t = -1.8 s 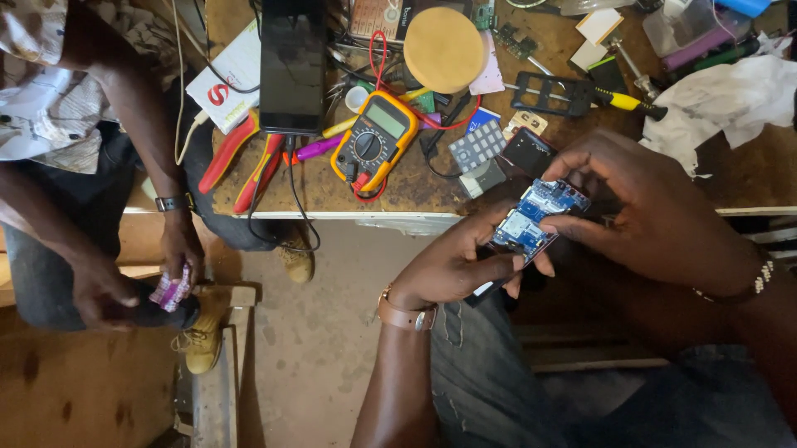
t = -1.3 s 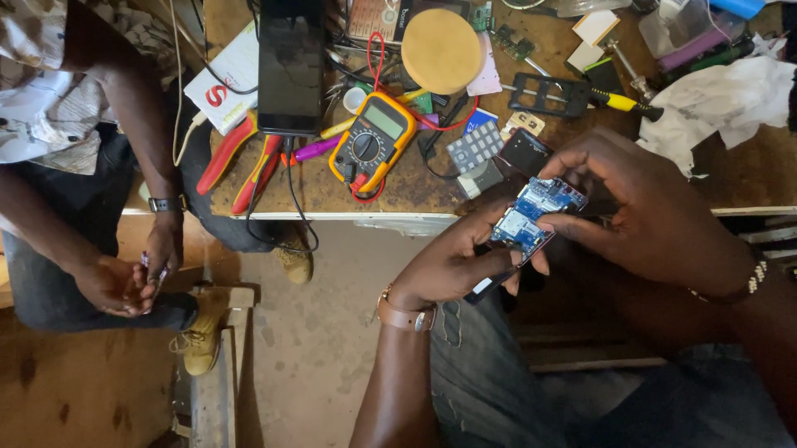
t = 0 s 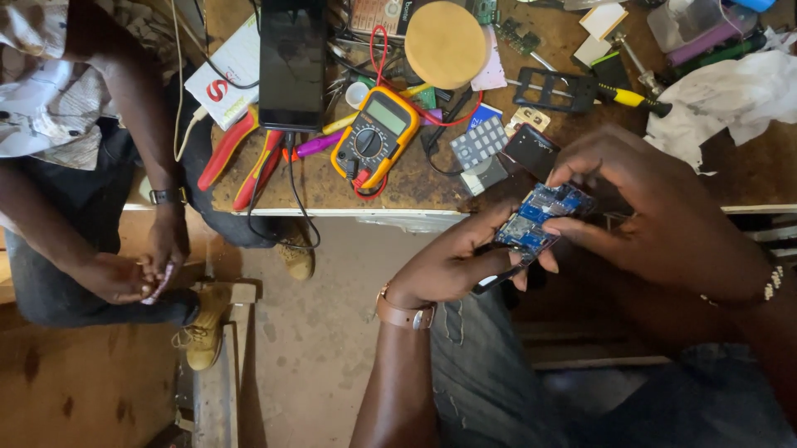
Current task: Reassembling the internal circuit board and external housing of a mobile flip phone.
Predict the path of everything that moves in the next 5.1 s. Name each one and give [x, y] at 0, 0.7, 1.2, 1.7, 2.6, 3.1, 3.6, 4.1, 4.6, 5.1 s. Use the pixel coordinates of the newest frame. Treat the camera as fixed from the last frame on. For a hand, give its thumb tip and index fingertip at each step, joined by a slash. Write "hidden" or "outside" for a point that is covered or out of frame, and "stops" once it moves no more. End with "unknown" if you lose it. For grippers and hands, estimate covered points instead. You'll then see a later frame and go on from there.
red flip phone: [530, 231] [532, 218] [530, 218] [529, 232] [521, 228] [519, 247] [511, 248] [561, 123] [481, 141] [472, 142]
left hand: [528, 254]/[551, 233] [521, 214]/[558, 186] [530, 214]/[560, 207] [528, 213]/[564, 205] [524, 209]/[552, 202] [524, 216]/[547, 205] [511, 216]/[539, 188] [413, 175]/[500, 157] [477, 180]/[483, 174] [474, 177]/[476, 169]
right hand: [549, 229]/[555, 177] [568, 205]/[565, 153] [557, 198]/[560, 178] [549, 190]/[552, 183] [563, 187]/[557, 173] [582, 209]/[542, 185] [573, 216]/[545, 205] [637, 150]/[637, 130] [505, 224]/[521, 196] [506, 219]/[504, 196]

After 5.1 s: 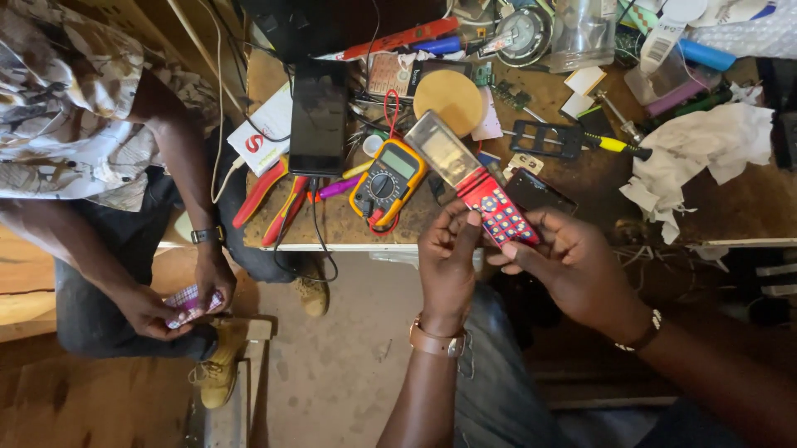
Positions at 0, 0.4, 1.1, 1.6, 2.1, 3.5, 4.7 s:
red flip phone: [473, 183] [471, 183] [412, 184] [410, 181] [468, 183] [494, 192] [490, 188]
black phone battery with green stripe: [595, 122] [595, 122] [595, 122] [595, 122] [603, 130] [505, 216] [498, 225]
crumpled white cloth: [700, 147] [700, 147] [700, 147] [681, 165] [701, 146] stops
left hand: [476, 213]/[478, 207] [481, 216]/[488, 185] [436, 215]/[439, 177] [430, 218]/[423, 166] [451, 222]/[489, 201] [475, 223]/[497, 190] [472, 222]/[495, 188]
right hand: [506, 250]/[504, 230] [505, 258]/[511, 254] [663, 134]/[660, 114] [684, 143]/[689, 133] [611, 154]/[586, 107] [522, 247]/[501, 197] [515, 255]/[498, 210]

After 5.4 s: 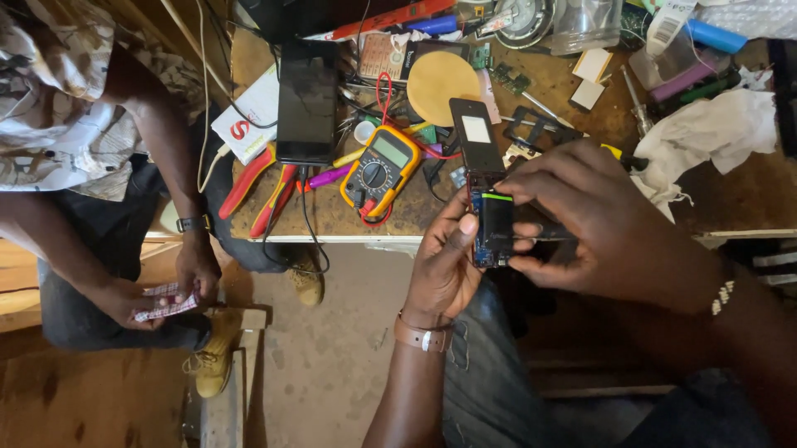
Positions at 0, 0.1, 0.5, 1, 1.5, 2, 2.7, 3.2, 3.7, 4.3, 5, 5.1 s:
red flip phone: [484, 182] [484, 181] [486, 182] [486, 183] [486, 186] [505, 207] [560, 210] [715, 165] [729, 163] [771, 158] outside outside
left hand: [473, 220]/[498, 185] [471, 220]/[498, 186] [472, 220]/[497, 181] [473, 219]/[501, 182] [478, 222]/[484, 179] [517, 246]/[483, 182] [606, 284]/[553, 208] [449, 211]/[424, 186] [426, 213]/[433, 204] [560, 299]/[576, 311] [609, 263]/[614, 248] [641, 250]/[664, 200]
right hand: [510, 261]/[501, 189] [507, 261]/[497, 193] [513, 245]/[498, 193] [517, 263]/[494, 195] [515, 254]/[499, 202] [522, 277]/[518, 215] [639, 273]/[593, 257] outside/[735, 181] outside/[744, 182] [789, 232]/[776, 213] outside outside

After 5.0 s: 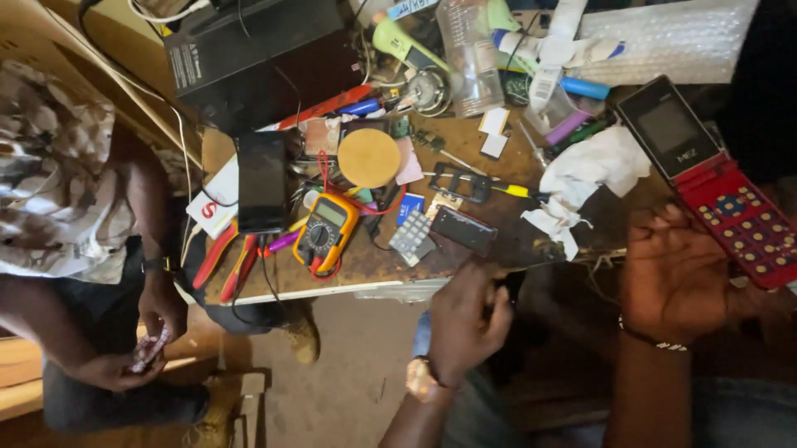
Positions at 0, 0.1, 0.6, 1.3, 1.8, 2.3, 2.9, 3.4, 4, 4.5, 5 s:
red flip phone: [707, 179] [704, 172] [733, 181] [626, 200] [559, 211] [533, 221] [522, 224] [519, 226] [510, 226] [486, 232] [458, 249]
crumpled white cloth: [592, 172] [592, 172] [592, 172] [536, 120] [556, 141] stops
black tweezers: hidden hidden hidden [462, 109] [406, 209] [392, 280] [378, 285] [381, 281] [367, 272] [415, 245] [377, 262]
left hand: [504, 290]/[506, 276] [540, 274]/[544, 229] [572, 133]/[571, 120] [484, 163]/[467, 100] [393, 197]/[407, 182] [365, 257]/[390, 238] [334, 260]/[364, 237] [321, 266]/[370, 257] [347, 259]/[367, 236] [405, 282]/[426, 276] [379, 267]/[395, 245]
right hand: [774, 298]/[732, 209] [786, 298]/[740, 205] outside/[771, 205] [732, 286]/[663, 232] [655, 288]/[614, 229] [617, 290]/[580, 230] [608, 295]/[574, 243] [601, 296]/[576, 247] [597, 294]/[562, 248] [579, 282]/[534, 237] [549, 304]/[488, 249]

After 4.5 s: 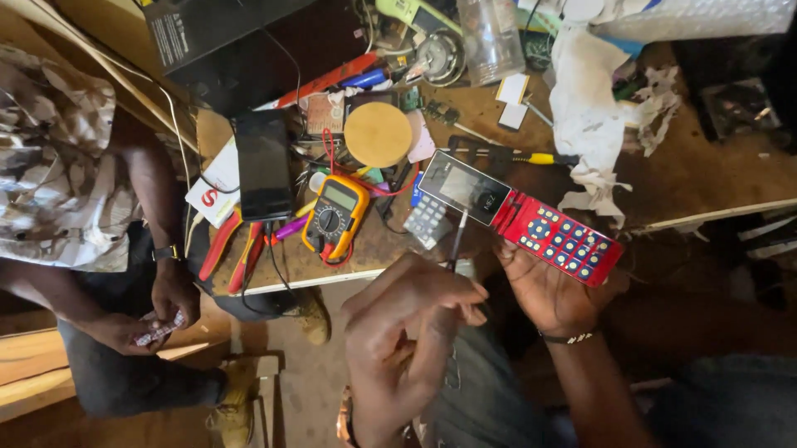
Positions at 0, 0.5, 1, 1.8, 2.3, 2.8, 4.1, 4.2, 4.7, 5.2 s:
red flip phone: [514, 217] [485, 236] [487, 232] [521, 226] stops
black tweezers: [457, 243] [412, 261] [456, 277] [484, 286] [481, 286] [481, 287] [485, 297] stops
left hand: [449, 286]/[470, 277] [416, 269]/[430, 240] [493, 262]/[490, 251] [528, 270]/[519, 266] [526, 272]/[514, 265] [526, 272]/[515, 268] [530, 275]/[518, 277] stops
right hand: [620, 271]/[568, 221] [588, 295]/[518, 235] [592, 301]/[512, 230] [630, 306]/[556, 232] [629, 309]/[549, 232] [624, 303]/[547, 228] [630, 303]/[556, 230] [631, 304]/[557, 231] [634, 311]/[559, 234] [634, 311]/[567, 232]

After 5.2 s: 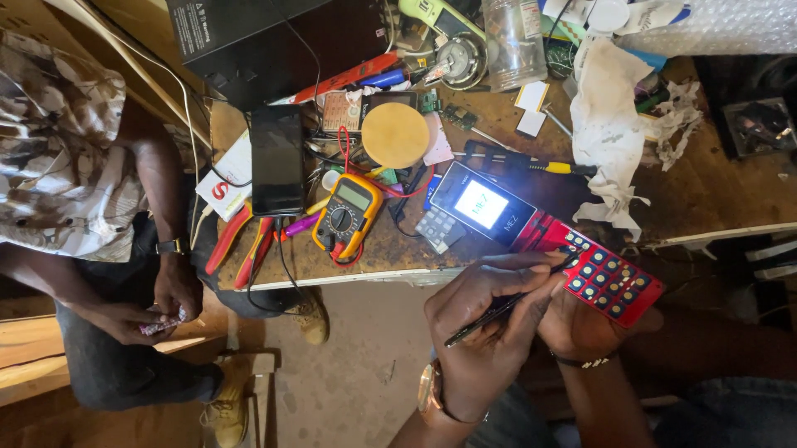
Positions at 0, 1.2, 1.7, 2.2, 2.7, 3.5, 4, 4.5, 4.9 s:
red flip phone: [542, 234] [584, 203] [572, 202] [562, 204] stops
black tweezers: [507, 302] [385, 227] [390, 227] [393, 218] stops
left hand: [560, 283]/[546, 284] [402, 227]/[403, 227] [405, 242]/[386, 216] [409, 242]/[388, 218] stops
right hand: [653, 323]/[584, 240] [672, 272]/[628, 209] [644, 263]/[613, 208] [650, 276]/[613, 212] [646, 268]/[607, 212] [645, 271]/[607, 210] [644, 269]/[607, 209] stops

